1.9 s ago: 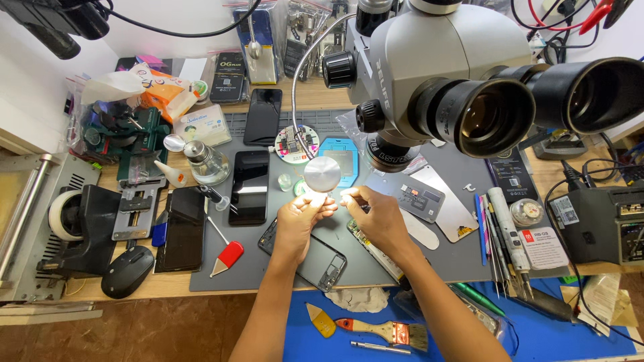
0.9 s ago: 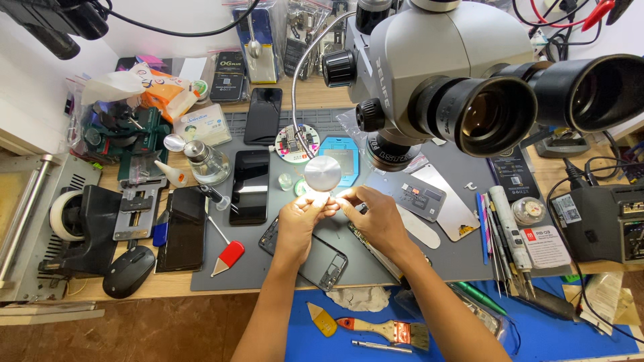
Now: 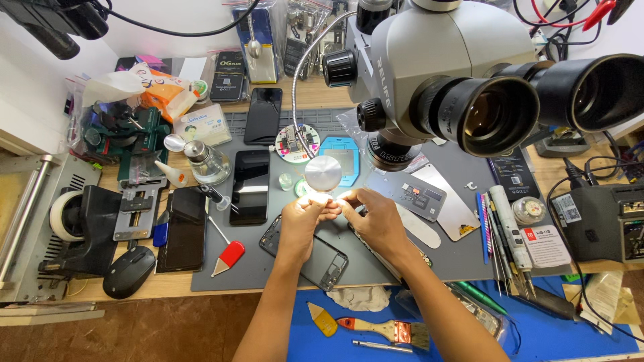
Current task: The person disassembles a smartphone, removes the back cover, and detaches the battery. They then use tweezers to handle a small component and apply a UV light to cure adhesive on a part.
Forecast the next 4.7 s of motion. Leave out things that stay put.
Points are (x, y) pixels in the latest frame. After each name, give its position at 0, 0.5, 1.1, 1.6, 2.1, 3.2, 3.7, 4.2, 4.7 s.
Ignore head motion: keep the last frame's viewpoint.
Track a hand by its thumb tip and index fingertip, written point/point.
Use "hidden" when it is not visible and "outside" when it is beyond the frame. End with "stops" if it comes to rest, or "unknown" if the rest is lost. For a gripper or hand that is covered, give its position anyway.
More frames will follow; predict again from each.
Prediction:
metal tweezers: (495, 251) (495, 251) (491, 236) (483, 253) (358, 246) (373, 243) (405, 241) (444, 237) (446, 227)
small black syringe with clear plunger: (213, 194) (213, 194) (213, 194) (213, 198) (308, 219) (351, 224) (353, 224) (338, 228) (346, 230)
tiny phone component: (333, 201) (317, 203) hidden hidden hidden hidden hidden hidden hidden
left hand: (326, 199)/(331, 201) (318, 203)/(314, 203) (249, 210)/(249, 206) (219, 201)/(216, 194) (301, 222)/(304, 215) (358, 228)/(357, 223) (363, 228)/(362, 224) (354, 247)/(357, 239) (352, 250)/(354, 242)
right hand: (342, 203)/(343, 202) (433, 211)/(431, 208) (491, 264)/(497, 257) (495, 273)/(496, 265) (377, 259)/(374, 252) (376, 249)/(366, 226) (377, 251)/(370, 224) (433, 248)/(425, 248) (422, 223)/(419, 216)

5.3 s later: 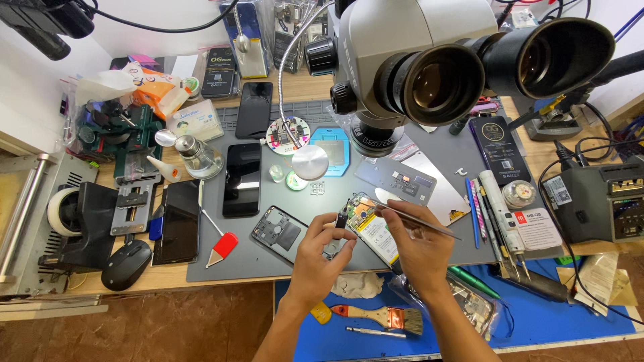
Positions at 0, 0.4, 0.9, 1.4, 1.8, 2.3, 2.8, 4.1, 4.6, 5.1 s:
metal tweezers: (415, 220) (408, 228) (408, 228) (440, 222) (492, 228) (494, 230) (531, 243) (492, 243) (454, 236) (463, 242)
small black syringe with clear plunger: (341, 220) (343, 222) (339, 221) (288, 212) (201, 205) (198, 195) (200, 199) (202, 190) stops
left hand: (351, 242)/(355, 237) (354, 243)/(357, 237) (349, 241)/(350, 230) (307, 227)/(306, 218) (217, 210)/(218, 204) (212, 193)/(212, 189) (213, 196)/(212, 191) (312, 227)/(312, 222) (354, 228)/(355, 221) (344, 224)/(345, 218)
right hand: (386, 217)/(390, 204) (379, 223)/(386, 209) (379, 222)/(386, 208) (409, 213)/(412, 205) (470, 211)/(470, 211) (473, 215)/(475, 213) (513, 228)/(515, 224) (478, 236)/(486, 219) (444, 239)/(448, 220) (453, 246)/(459, 226)

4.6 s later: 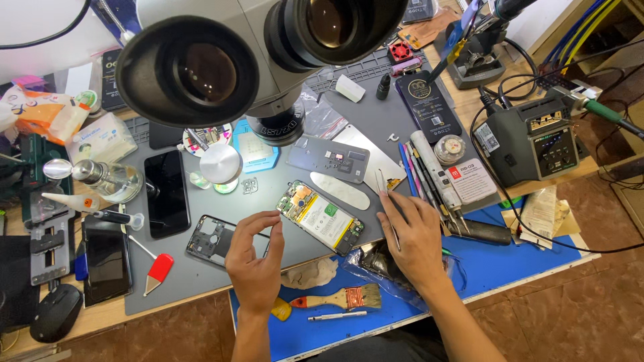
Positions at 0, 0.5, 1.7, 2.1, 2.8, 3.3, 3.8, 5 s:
metal tweezers: (389, 209) (397, 214) (441, 212) (421, 205) (414, 200) (419, 205) (330, 186) (294, 186)
tiny phone component: hidden hidden hidden hidden (246, 197) (246, 188) stops
left hand: (278, 226)/(278, 219) (273, 222)/(275, 215) (269, 227)/(269, 215) (266, 216)/(266, 206) (243, 201)/(242, 195) (244, 192)/(247, 188) (252, 184)/(251, 182) (250, 186)/(247, 181)
right hand: (381, 213)/(381, 194) (389, 219)/(390, 199) (438, 203)/(429, 196) (410, 195)/(408, 185) (407, 191)/(406, 182) (407, 192)/(402, 184) (312, 186)/(314, 179) (273, 184)/(282, 173)

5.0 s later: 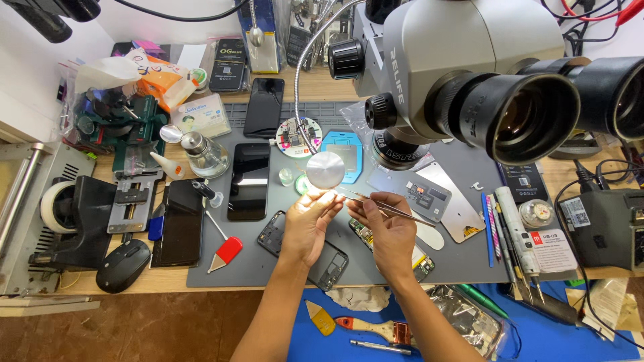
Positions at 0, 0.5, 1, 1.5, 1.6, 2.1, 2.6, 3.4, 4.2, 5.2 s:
metal tweezers: (384, 208) (397, 212) (401, 214) (396, 215) (394, 215) (407, 247) (393, 251) (397, 218) (380, 229) (382, 228)
left hand: (334, 196)/(331, 190) (335, 197)/(330, 189) (330, 199)/(324, 192) (342, 203)/(339, 193) (342, 202)/(341, 192) (350, 224)/(342, 205) (346, 233)/(339, 217) (343, 203)/(339, 193) (348, 197)/(347, 190) (347, 195)/(345, 188)
right hand: (366, 202)/(372, 193) (372, 202)/(378, 194) (379, 205)/(385, 198) (372, 210)/(377, 199) (371, 209)/(378, 199) (397, 230)/(392, 205) (380, 238)/(374, 211) (379, 211)/(378, 190) (361, 218)/(359, 204) (359, 216)/(359, 201)

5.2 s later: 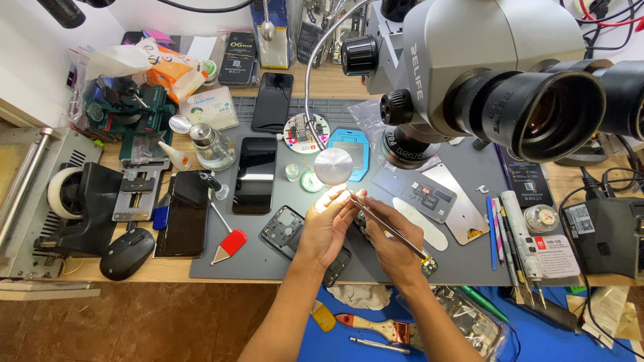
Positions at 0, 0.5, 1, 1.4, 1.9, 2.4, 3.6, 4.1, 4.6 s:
metal tweezers: (387, 226) (387, 227) (387, 227) (388, 227) (388, 228) (400, 229) (402, 223) (405, 221) (384, 219)
tiny phone component: (348, 191) (348, 190) (348, 191) (348, 191) (349, 191) (347, 193) (363, 230) (362, 215) (323, 190)
left hand: (353, 193)/(351, 186) (354, 193)/(351, 186) (353, 193)/(351, 187) (353, 193)/(351, 187) (354, 194)/(352, 187) (349, 198)/(347, 188) (359, 233)/(353, 218) (360, 219)/(359, 212) (323, 193)/(321, 191)
right hand: (364, 214)/(366, 199) (364, 214)/(365, 200) (365, 214)/(365, 199) (365, 215)/(365, 200) (366, 214)/(366, 199) (375, 213)/(376, 199) (366, 227)/(369, 200) (368, 210)/(378, 189) (370, 204)/(366, 193)

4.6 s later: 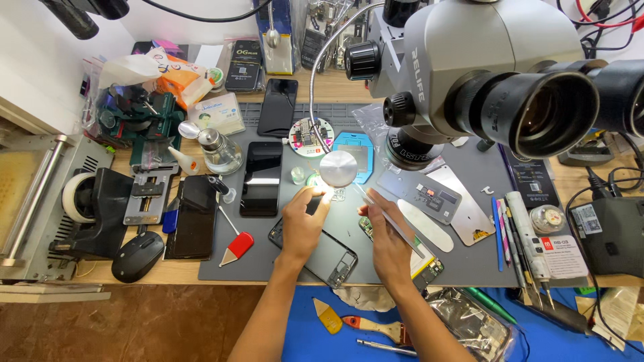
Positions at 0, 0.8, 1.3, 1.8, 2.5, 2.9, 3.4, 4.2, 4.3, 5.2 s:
metal tweezers: (388, 219) (378, 229) (379, 230) (377, 230) (376, 229) (375, 229) (375, 229) (397, 240) (425, 251) (529, 271)
right hand: (374, 205)/(370, 194) (358, 212)/(356, 198) (359, 213)/(358, 198) (359, 215)/(358, 198) (358, 214)/(356, 198) (357, 213)/(356, 198) (356, 213)/(355, 198) (379, 228)/(379, 218) (401, 233)/(404, 221) (512, 252)/(517, 239)

